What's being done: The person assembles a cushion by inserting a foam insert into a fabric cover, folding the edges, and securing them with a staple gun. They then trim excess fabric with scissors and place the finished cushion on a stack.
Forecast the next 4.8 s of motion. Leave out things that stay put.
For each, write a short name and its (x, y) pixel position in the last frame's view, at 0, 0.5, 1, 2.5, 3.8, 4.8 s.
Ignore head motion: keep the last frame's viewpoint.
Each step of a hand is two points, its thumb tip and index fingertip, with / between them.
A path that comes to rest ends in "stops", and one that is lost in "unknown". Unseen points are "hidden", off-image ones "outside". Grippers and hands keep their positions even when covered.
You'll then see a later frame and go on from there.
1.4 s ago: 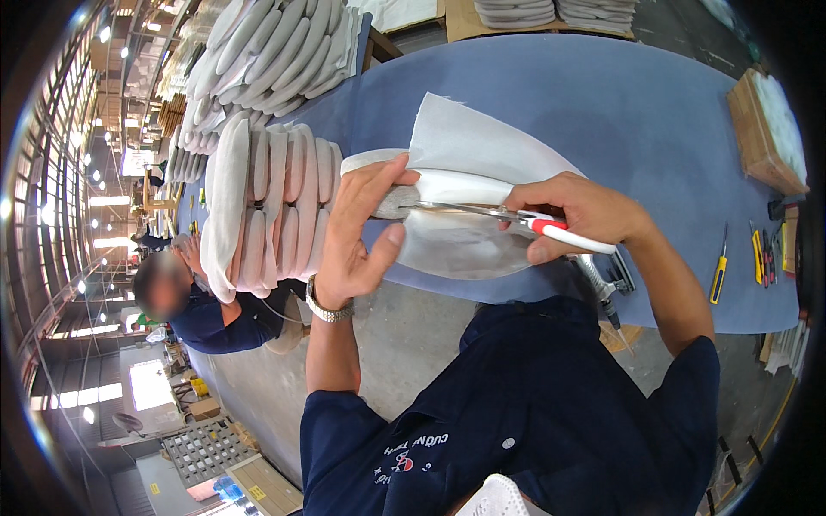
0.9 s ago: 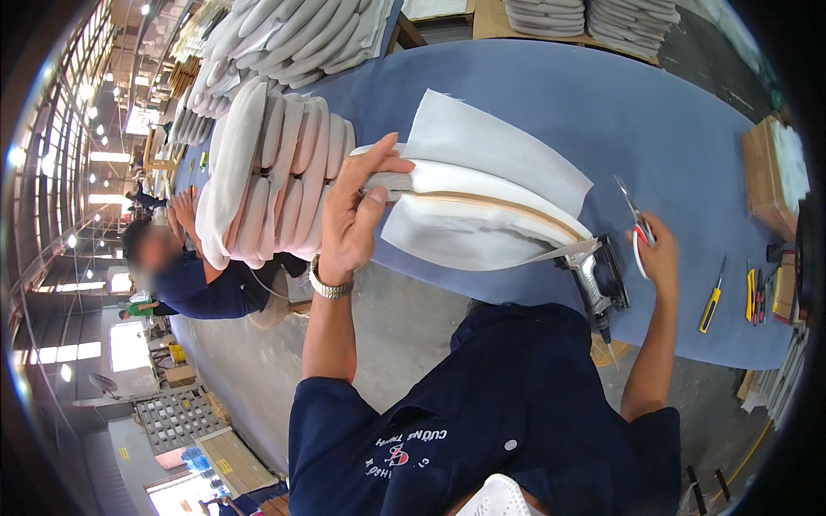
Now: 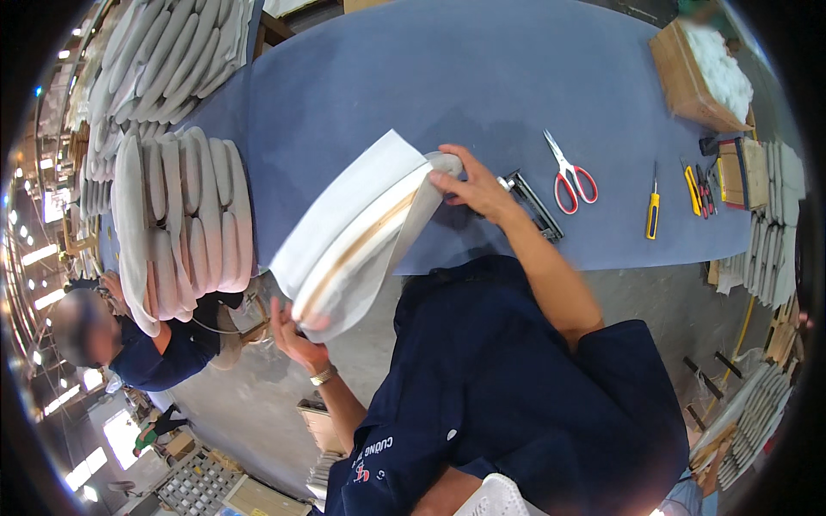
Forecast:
curved grey cushion with white fabric flap: (363, 237) (400, 248) (398, 249) (397, 236) (397, 199) (404, 199)
left hand: (290, 321)/(274, 299) (337, 334)/(330, 317) (340, 335)/(335, 320) (360, 317)/(360, 307) (482, 161)/(474, 108) (488, 175)/(493, 140)
right hand: (435, 174)/(442, 151) (465, 202)/(474, 166) (468, 192)/(472, 192) (463, 142)/(471, 159) (486, 126)/(489, 142) (494, 148)/(490, 140)

